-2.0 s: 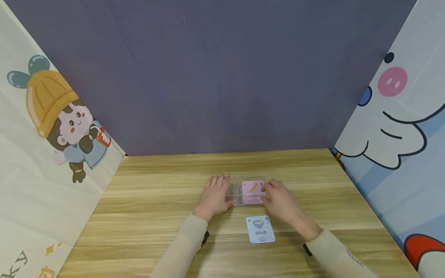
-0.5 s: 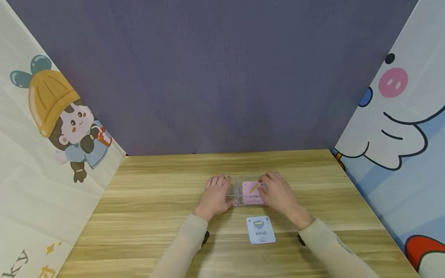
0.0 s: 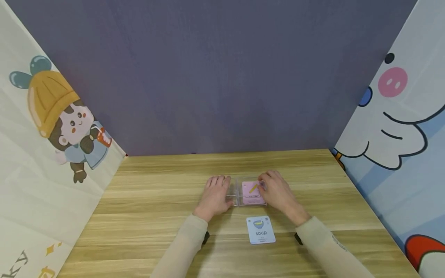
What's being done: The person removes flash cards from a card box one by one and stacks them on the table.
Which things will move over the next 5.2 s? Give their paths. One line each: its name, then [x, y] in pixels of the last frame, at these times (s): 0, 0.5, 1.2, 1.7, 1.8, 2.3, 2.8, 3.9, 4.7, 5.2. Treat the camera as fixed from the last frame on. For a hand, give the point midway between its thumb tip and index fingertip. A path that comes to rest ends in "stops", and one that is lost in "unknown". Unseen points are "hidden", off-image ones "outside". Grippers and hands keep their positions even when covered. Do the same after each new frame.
right hand: [261, 185] [260, 186] [260, 187] [261, 186] [262, 185] [262, 183] [263, 179] stops

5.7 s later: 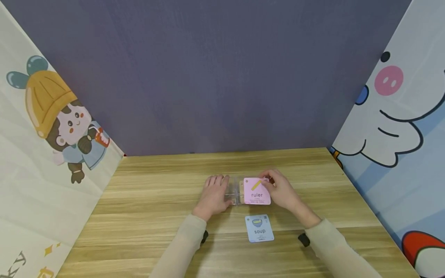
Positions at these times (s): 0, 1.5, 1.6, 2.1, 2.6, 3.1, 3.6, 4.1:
pink "ruler" flash card: [257, 191] [260, 198] [261, 199] [261, 204] [261, 208] [260, 213] [260, 217] [259, 222]
right hand: [264, 181] [267, 188] [267, 189] [267, 194] [267, 199] [266, 203] [265, 207] [263, 211]

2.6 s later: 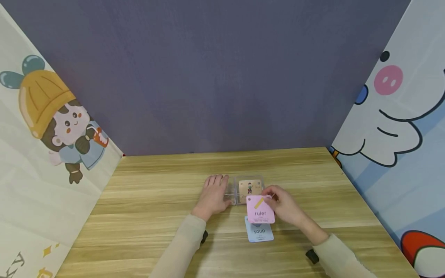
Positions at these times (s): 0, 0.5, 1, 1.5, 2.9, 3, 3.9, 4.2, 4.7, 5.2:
pink "ruler" flash card: [260, 208] [260, 213] [259, 217] [259, 222] [259, 226] stops
right hand: [266, 199] [265, 203] [264, 207] [263, 211] [262, 217] [262, 217] [262, 219] [263, 217] [265, 208] [264, 202]

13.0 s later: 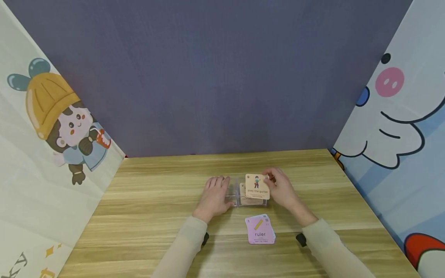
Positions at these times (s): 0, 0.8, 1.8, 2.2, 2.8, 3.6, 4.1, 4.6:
beige "play the guitar" flash card: [257, 186] [259, 190] [258, 198] [258, 199] [258, 206] [258, 212] [258, 218] [259, 221]
right hand: [266, 178] [268, 181] [266, 188] [266, 191] [267, 197] [265, 203] [266, 208] [266, 211]

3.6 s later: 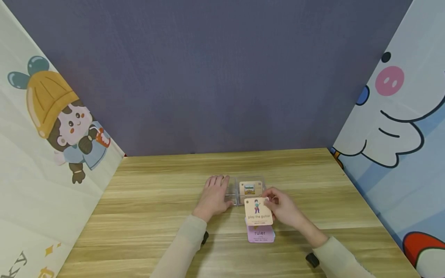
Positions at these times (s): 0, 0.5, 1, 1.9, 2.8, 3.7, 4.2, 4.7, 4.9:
beige "play the guitar" flash card: [259, 211] [259, 216] [259, 220] [260, 225] [260, 227] stops
right hand: [266, 202] [266, 207] [266, 210] [266, 215] [267, 219] [268, 218] [268, 208] [267, 203] [266, 200]

